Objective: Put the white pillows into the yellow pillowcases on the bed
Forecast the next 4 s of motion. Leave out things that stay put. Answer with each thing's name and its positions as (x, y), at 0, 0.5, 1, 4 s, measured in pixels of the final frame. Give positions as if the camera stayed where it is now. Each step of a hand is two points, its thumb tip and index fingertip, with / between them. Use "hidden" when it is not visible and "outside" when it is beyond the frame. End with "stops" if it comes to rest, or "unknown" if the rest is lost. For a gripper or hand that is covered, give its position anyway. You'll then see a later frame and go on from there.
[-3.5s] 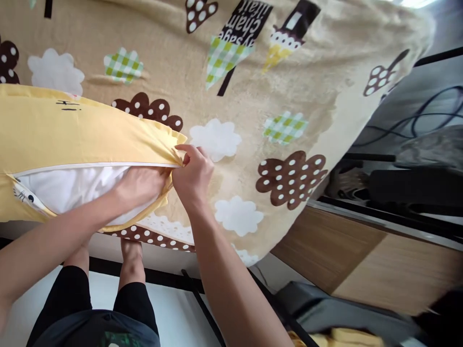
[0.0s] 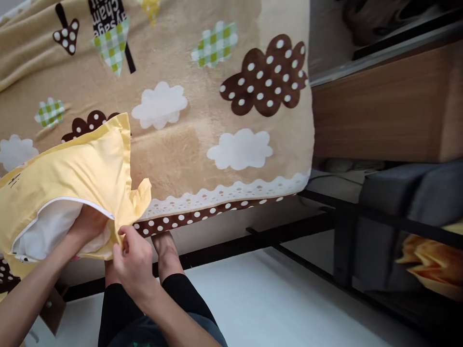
white pillow: (52, 226) (57, 224) (64, 223) (73, 231)
left hand: (106, 215)/(117, 209) (111, 223)/(122, 223) (121, 218)/(133, 214) (134, 222)/(141, 222)
right hand: (125, 242)/(117, 239) (138, 216)/(136, 196) (146, 204)/(140, 203) (148, 190)/(145, 197)

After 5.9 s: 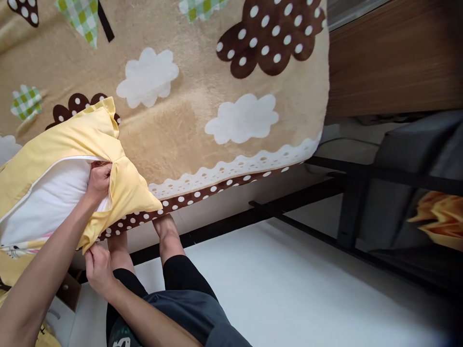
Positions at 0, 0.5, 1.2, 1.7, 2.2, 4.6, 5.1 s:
yellow pillowcase with rabbit print: (58, 152) (60, 167) (68, 182) (69, 191) (65, 195) (111, 189) (102, 192)
white pillow: (51, 198) (63, 213) (75, 227) (83, 222) hidden (129, 219) (122, 222)
right hand: (91, 251)/(86, 257) (104, 237)/(103, 245) (150, 214)/(148, 212) (141, 210)/(143, 223) (133, 206)/(131, 209) (177, 150)/(193, 163) (144, 193)/(133, 174)

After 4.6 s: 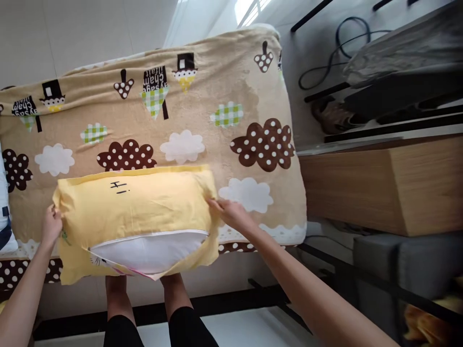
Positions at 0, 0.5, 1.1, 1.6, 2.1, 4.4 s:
white pillow: (148, 252) (149, 252) (137, 251) (156, 257) (146, 253) (155, 242)
right hand: (209, 203)/(221, 219) (174, 231)/(172, 210) (140, 246)/(138, 227) (169, 268)/(158, 248) (191, 260)/(189, 254) (149, 250)/(151, 257)

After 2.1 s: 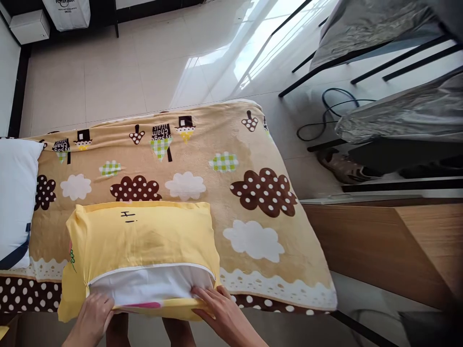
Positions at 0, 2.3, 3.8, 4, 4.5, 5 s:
yellow pillowcase with rabbit print: (143, 253) (142, 253) (137, 228) (137, 229) (142, 255) (145, 262)
white pillow: (148, 285) (158, 276) hidden hidden hidden hidden
right hand: (192, 300)/(191, 293) (152, 282)/(153, 291) (241, 276)/(230, 273) (202, 254)/(195, 250) (225, 275)/(218, 266) (192, 214)/(188, 216)

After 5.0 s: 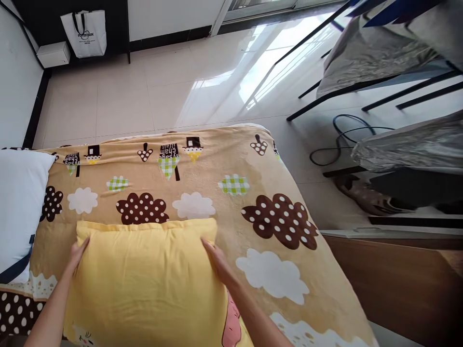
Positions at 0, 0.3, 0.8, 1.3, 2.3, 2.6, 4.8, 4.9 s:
yellow pillowcase with rabbit print: (148, 287) (151, 278) (147, 267) (148, 266) (144, 264) (145, 263) (136, 245) (134, 242)
right hand: (201, 239)/(196, 240) (217, 236)/(216, 242) (163, 240)/(163, 225) (174, 232)/(167, 219) (195, 231)/(193, 219) (219, 262)/(210, 254) unknown

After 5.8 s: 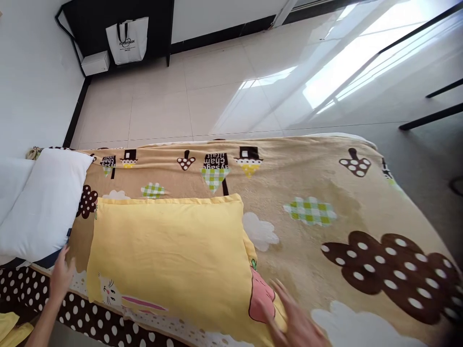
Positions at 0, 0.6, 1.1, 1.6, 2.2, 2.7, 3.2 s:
yellow pillowcase with rabbit print: (172, 265) (171, 262) (170, 255) (169, 264) (165, 267) (169, 249) (172, 230)
left hand: (76, 259)/(72, 246) (159, 239)/(156, 224) (151, 230)/(152, 216) (92, 237)/(91, 237) (93, 275)/(94, 277) unknown

